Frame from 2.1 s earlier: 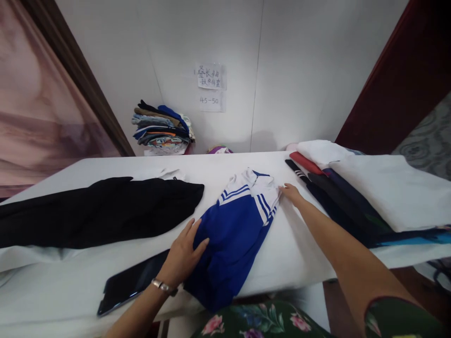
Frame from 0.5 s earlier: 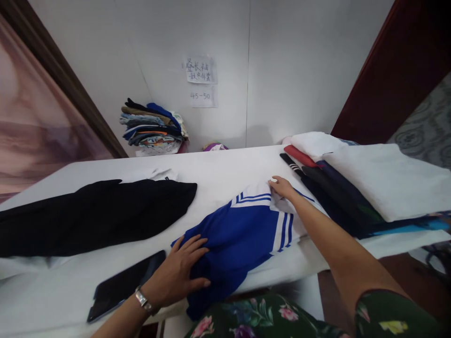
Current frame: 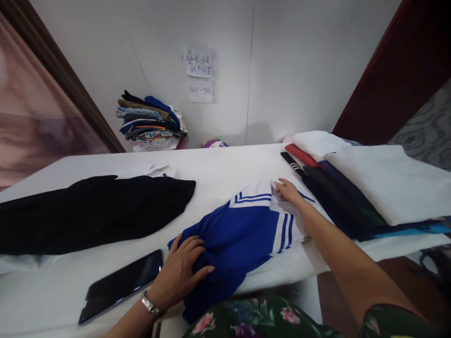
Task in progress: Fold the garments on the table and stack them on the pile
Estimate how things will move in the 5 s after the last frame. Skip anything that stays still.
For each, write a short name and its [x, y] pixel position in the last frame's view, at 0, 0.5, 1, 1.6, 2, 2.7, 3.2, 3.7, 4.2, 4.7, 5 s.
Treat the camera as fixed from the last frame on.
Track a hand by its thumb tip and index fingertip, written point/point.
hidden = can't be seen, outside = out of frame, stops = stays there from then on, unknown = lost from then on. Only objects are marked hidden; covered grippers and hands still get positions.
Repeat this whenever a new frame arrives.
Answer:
blue and white striped jacket: [243, 235] [244, 235] [243, 236] [245, 236] [253, 235] [255, 239] [253, 241] [254, 236] [253, 238] [248, 226] [239, 230]
left hand: [211, 268]/[208, 253] [210, 267]/[207, 255] [210, 267]/[208, 256] [187, 252]/[178, 235] [174, 270]/[174, 259] [190, 254]/[185, 255] [174, 271]/[182, 268] unknown
right hand: [275, 183]/[277, 179] [276, 197]/[272, 191] [251, 194]/[254, 186] [255, 196]/[256, 189] [251, 205]/[247, 195] [244, 223]/[238, 209] [245, 222]/[239, 210] [245, 222]/[239, 210] [235, 232]/[228, 215] [211, 237]/[207, 219] [187, 243]/[185, 229]

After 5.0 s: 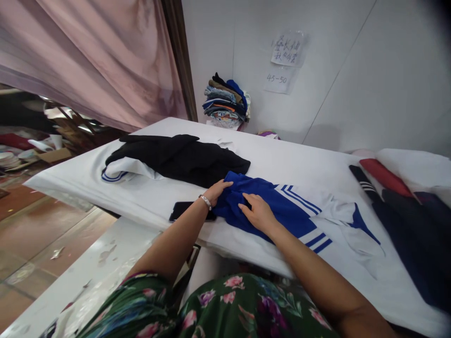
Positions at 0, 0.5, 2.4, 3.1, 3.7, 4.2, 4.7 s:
blue and white striped jacket: [285, 216] [284, 214] [336, 227] [326, 227] [324, 230] stops
left hand: [236, 182]/[234, 182] [241, 192]/[233, 177] [350, 240]/[345, 217] [309, 188]/[302, 189] [337, 191]/[316, 188] [333, 194]/[322, 197] [336, 196]/[319, 198]
right hand: [240, 204]/[239, 194] [232, 216]/[231, 200] [376, 209]/[355, 206] [340, 234]/[342, 220] [342, 236]/[343, 224] stops

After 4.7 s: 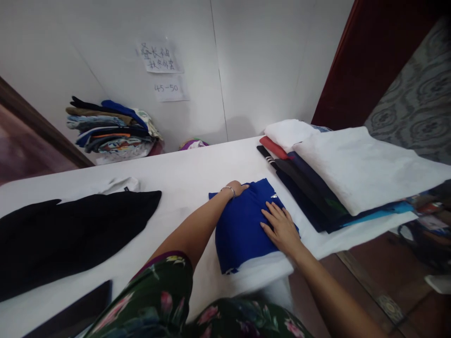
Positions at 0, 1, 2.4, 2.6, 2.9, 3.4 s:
blue and white striped jacket: [252, 225] [250, 218] [247, 225] [243, 223] [240, 222] [239, 218]
left hand: [250, 186]/[242, 193] [258, 268]/[257, 243] [218, 201]/[210, 193] [213, 200]/[206, 190] stops
right hand: [263, 224]/[260, 210] [292, 259]/[285, 242] [273, 229]/[272, 222] [276, 221]/[272, 216] [276, 220]/[263, 220] [257, 216]/[254, 220]

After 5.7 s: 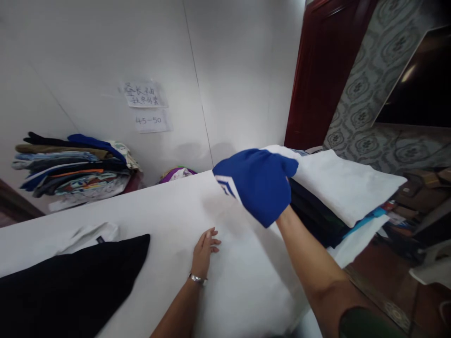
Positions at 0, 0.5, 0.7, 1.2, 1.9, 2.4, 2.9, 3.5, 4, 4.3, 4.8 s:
black hooded coat: [63, 291] [63, 291] [63, 291] [63, 291] [63, 291] [63, 291] [63, 291] outside outside outside outside
left hand: [210, 231]/[215, 229] [212, 232]/[217, 233] [213, 232]/[218, 233] [222, 236]/[222, 234] [225, 239]/[226, 237] [229, 242]/[231, 239] unknown

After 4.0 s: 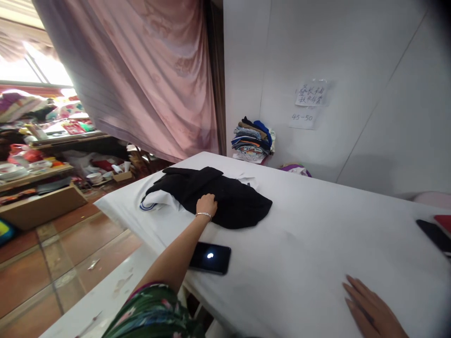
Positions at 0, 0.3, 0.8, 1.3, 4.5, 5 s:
black hooded coat: [211, 195] [215, 196] [221, 199] [224, 202] [330, 257] [330, 257]
left hand: [216, 201]/[217, 200] [212, 176]/[215, 181] [290, 198]/[289, 201] [307, 248]/[303, 244] [331, 212]/[327, 200] [334, 215]/[326, 200]
right hand: [348, 309]/[341, 285] [351, 307]/[341, 285] [354, 307]/[344, 287] [355, 305]/[345, 287] [450, 326]/outside outside/[445, 330]

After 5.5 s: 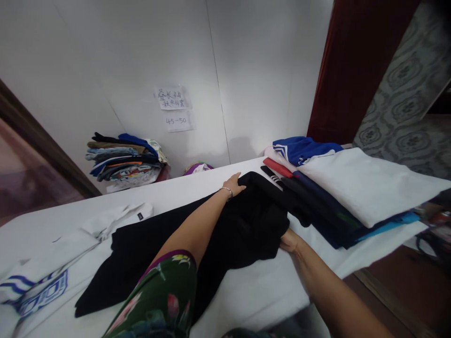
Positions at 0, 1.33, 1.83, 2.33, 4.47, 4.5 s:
black hooded coat: [215, 235] [189, 251] [197, 249] [179, 257] [232, 195] [230, 195]
left hand: [246, 187]/[241, 173] [153, 203]/[153, 211] [197, 193]/[192, 184] [181, 204]/[182, 203] [126, 120]/[105, 114] [126, 120]/[105, 114]
right hand: [268, 236]/[270, 228] [272, 224]/[271, 219] [277, 238]/[273, 224] unknown

